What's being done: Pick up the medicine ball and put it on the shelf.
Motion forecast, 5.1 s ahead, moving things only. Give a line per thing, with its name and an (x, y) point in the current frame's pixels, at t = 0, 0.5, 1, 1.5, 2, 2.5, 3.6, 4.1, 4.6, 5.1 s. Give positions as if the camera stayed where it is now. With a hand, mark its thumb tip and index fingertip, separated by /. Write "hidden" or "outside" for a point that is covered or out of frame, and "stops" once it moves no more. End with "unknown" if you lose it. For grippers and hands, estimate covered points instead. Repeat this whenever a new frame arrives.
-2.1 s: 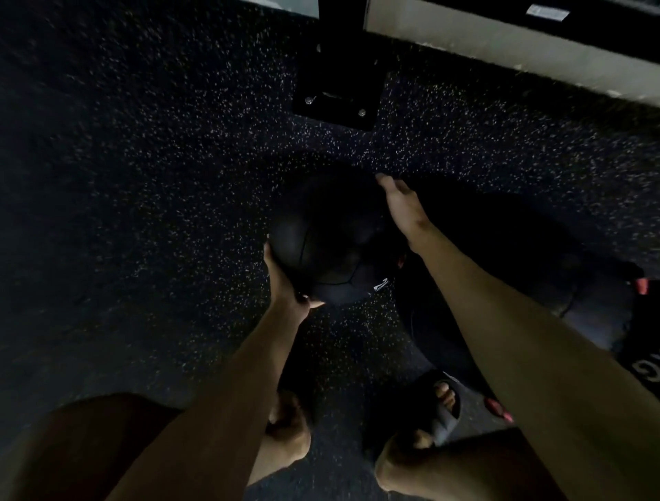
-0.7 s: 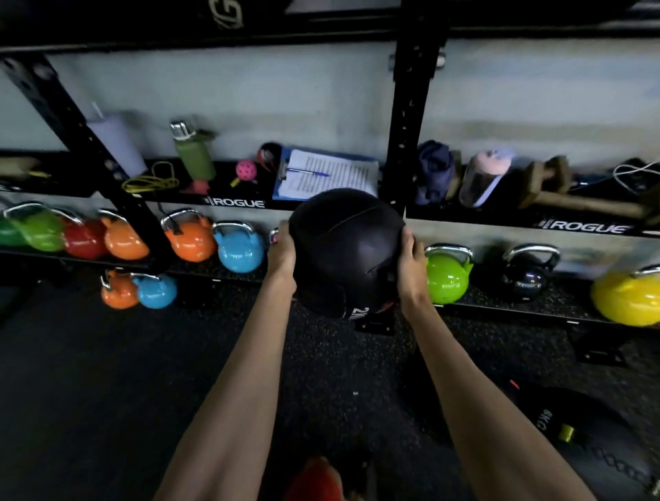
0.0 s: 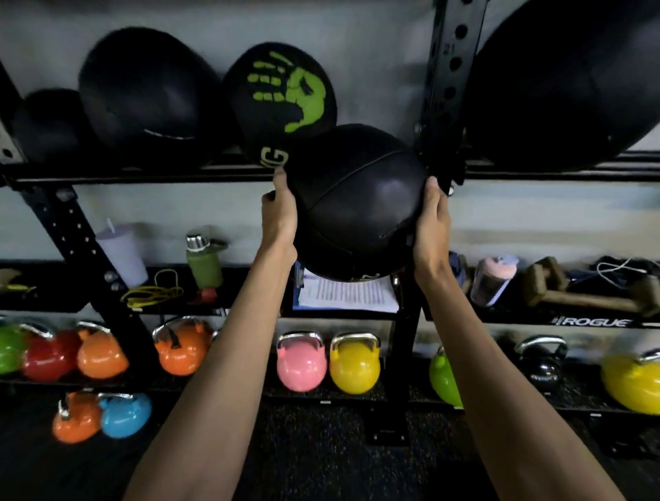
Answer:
small black 2KG medicine ball: (356, 204) (389, 104) (394, 97) (388, 96) outside outside outside outside hidden hidden
left hand: (279, 160)/(289, 184) (311, 82)/(306, 100) (348, 67)/(327, 70) (328, 68)/(318, 72) outside outside outside outside (511, 165)/(511, 168) (611, 405)/(602, 405)
right hand: (433, 177)/(424, 177) (466, 85)/(476, 75) (461, 75)/(456, 78) (451, 51)/(462, 45) outside outside outside outside (577, 177)/(572, 182) outside

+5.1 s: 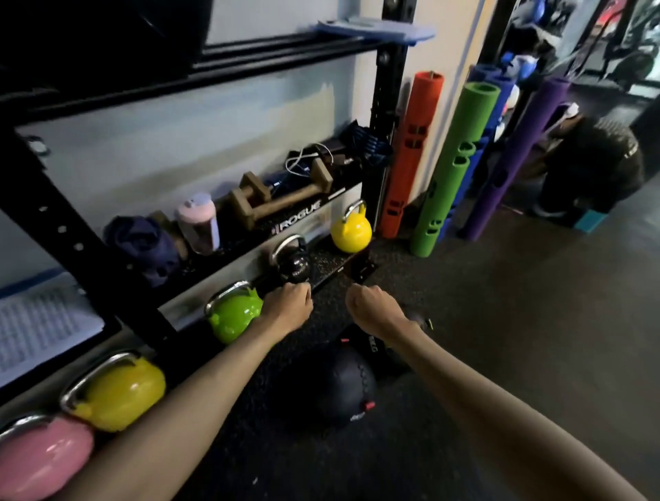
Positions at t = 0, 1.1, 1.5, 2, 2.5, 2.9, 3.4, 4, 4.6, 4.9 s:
black medicine ball with red tabs: (332, 382) (332, 382) (332, 382) (338, 377) (344, 380) (359, 337) (385, 254) (415, 184) (407, 34) outside
left hand: (310, 299)/(307, 301) (334, 352)/(334, 356) (325, 339)/(315, 342) (318, 343)/(313, 350) (313, 348)/(312, 356) (311, 314)/(308, 330) (320, 244)/(316, 255) (344, 182)/(335, 186) (320, 27)/(300, 48) outside
right hand: (351, 296)/(353, 302) (373, 365)/(372, 371) (374, 375)/(377, 393) (374, 385)/(357, 394) (384, 377)/(376, 392) (406, 313)/(403, 330) (438, 217)/(429, 233) (468, 139)/(450, 152) outside outside

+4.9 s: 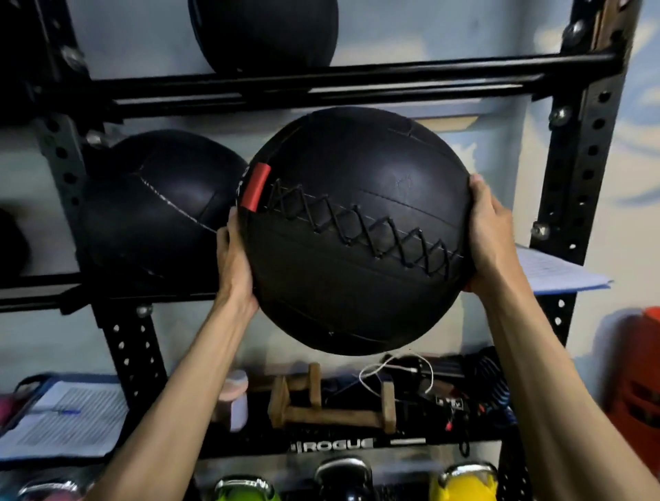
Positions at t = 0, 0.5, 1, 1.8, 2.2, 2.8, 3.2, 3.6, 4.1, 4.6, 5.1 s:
black medicine ball with red tabs: (356, 230) (348, 211) (344, 213) (326, 205) stops
left hand: (240, 210)/(258, 216) (253, 183)/(259, 178) (313, 164)/(295, 146) (322, 265)/(314, 250) (375, 478)/(377, 470) outside outside outside outside outside outside
right hand: (470, 171)/(444, 191) (448, 153)/(441, 159) (437, 157)/(425, 168) (419, 261)/(419, 247) (429, 483)/(424, 486) outside outside outside outside outside outside

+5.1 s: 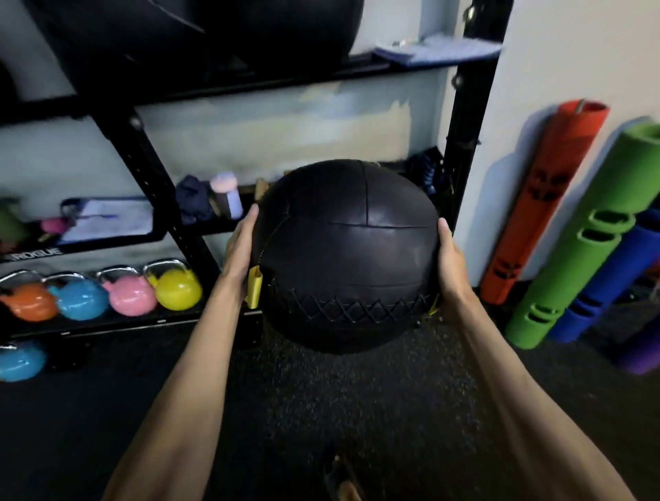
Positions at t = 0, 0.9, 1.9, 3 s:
black 6KG medicine ball with yellow tabs: (348, 256) outside outside outside
left hand: (260, 206)/(272, 214) outside outside outside
right hand: (438, 218)/(423, 224) outside outside outside

